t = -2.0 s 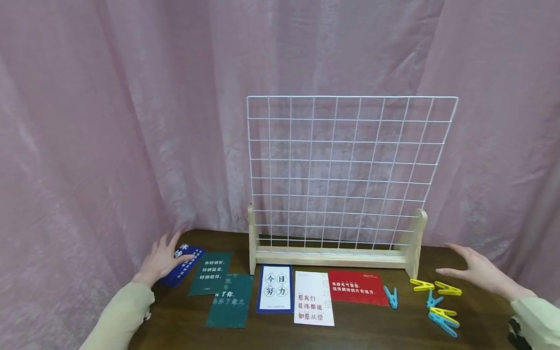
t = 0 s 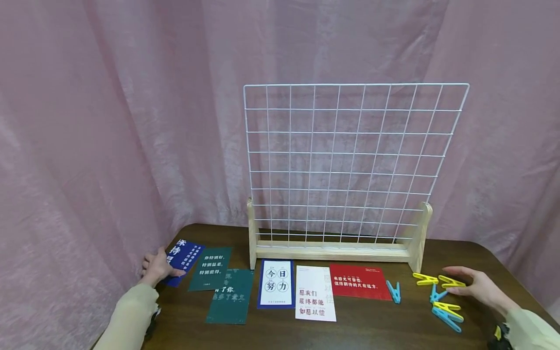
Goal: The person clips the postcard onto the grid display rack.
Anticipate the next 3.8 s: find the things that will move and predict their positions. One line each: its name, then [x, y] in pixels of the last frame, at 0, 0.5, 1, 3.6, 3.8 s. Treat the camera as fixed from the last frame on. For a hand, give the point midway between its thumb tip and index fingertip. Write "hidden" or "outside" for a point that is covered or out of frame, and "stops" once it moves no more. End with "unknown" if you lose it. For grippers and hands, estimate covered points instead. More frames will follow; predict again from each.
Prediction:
dark blue postcard with white characters: [181, 262] [180, 256] [181, 241] hidden [270, 146]
yellow clothespin: [452, 282] [451, 282] [453, 274] [372, 173] [351, 164]
left hand: [172, 260] [170, 254] [168, 236] unknown
right hand: [442, 277] [441, 278] [446, 273] [373, 170] [358, 163]

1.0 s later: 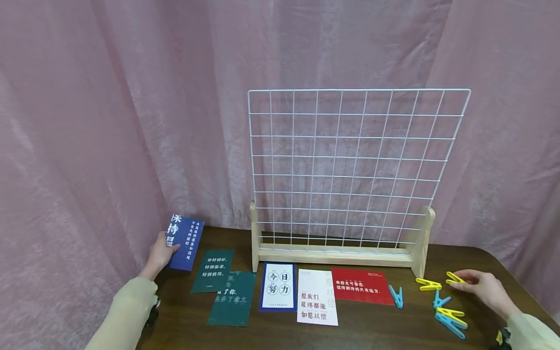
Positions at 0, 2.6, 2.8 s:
dark blue postcard with white characters: [184, 243] hidden [273, 149]
yellow clothespin: [456, 279] [374, 176] [353, 168]
right hand: [449, 278] [375, 174] [361, 167]

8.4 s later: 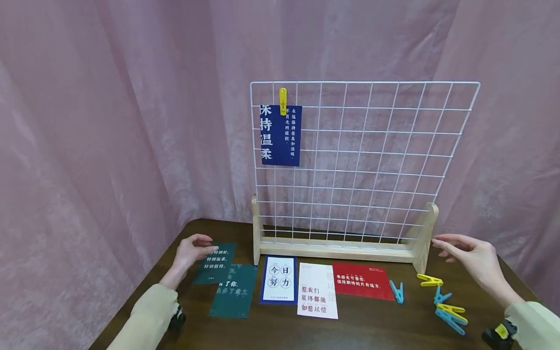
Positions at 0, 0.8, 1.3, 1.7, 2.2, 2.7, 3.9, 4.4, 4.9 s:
green postcard with three white text lines: [215, 263] [215, 263] [216, 263] [212, 263] [207, 254] [206, 243] [206, 228] [208, 220] [212, 210]
yellow clothespin: [431, 280] [431, 280] [431, 280] [431, 280] [431, 280] [429, 278] [435, 271] [436, 262] [428, 252]
left hand: [209, 243] [206, 254] [207, 259] [206, 262] [198, 249] [196, 240] [196, 225] [195, 217] [195, 213]
right hand: [436, 240] [435, 255] [436, 258] [434, 259] [426, 264] [420, 273] [424, 265] [431, 253] [425, 244]

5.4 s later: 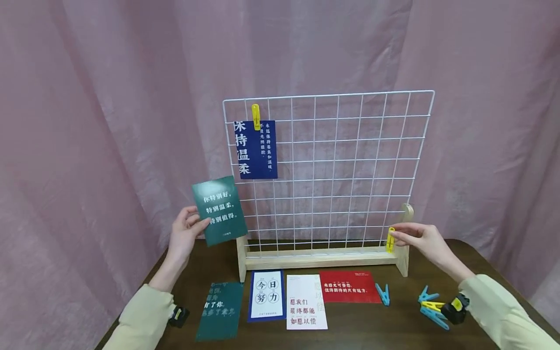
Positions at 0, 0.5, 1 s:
green postcard with three white text lines: [220, 210] [260, 191] hidden
yellow clothespin: [390, 239] [377, 213] [361, 181]
left hand: [202, 215] [241, 196] unknown
right hand: [391, 231] [379, 205] [367, 175]

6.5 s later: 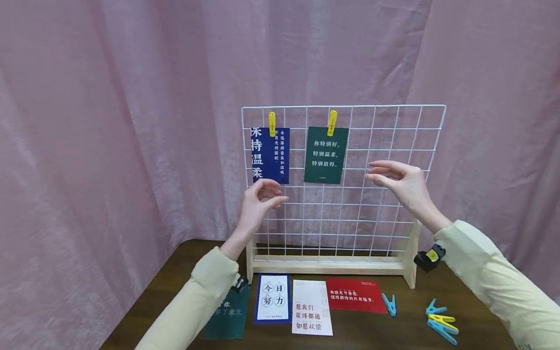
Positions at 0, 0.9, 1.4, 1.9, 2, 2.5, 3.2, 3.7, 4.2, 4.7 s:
green postcard with faded lettering: [227, 311] [227, 311] [227, 311] [227, 311] [227, 311] [227, 311] [224, 304] [221, 300] [218, 292] [217, 277]
light blue clothespin: [390, 305] [390, 305] [390, 305] [390, 305] [390, 305] [390, 305] [390, 305] [390, 302] [387, 303] [389, 278]
left hand: [278, 192] [237, 244] [231, 264] [226, 276] [225, 278] [225, 285] [217, 283] [213, 277] [210, 267] [208, 251]
right hand: [369, 172] [392, 241] [396, 266] [393, 281] [392, 281] [389, 282] [387, 285] [385, 293] [387, 297] [392, 273]

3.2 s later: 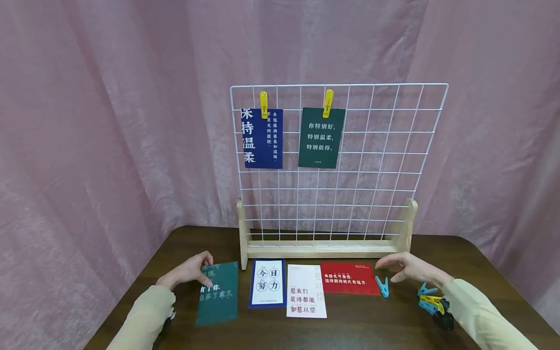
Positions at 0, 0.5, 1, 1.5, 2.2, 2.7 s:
green postcard with faded lettering: [218, 293] [214, 289] [211, 281] [209, 267] [239, 238] [271, 210]
light blue clothespin: [383, 287] [384, 287] [381, 288] [384, 265] [382, 224] [382, 187]
left hand: [211, 272] [206, 266] [203, 256] [199, 240] [226, 212] [258, 183]
right hand: [381, 271] [379, 278] [381, 282] [387, 259] [387, 218] [389, 184]

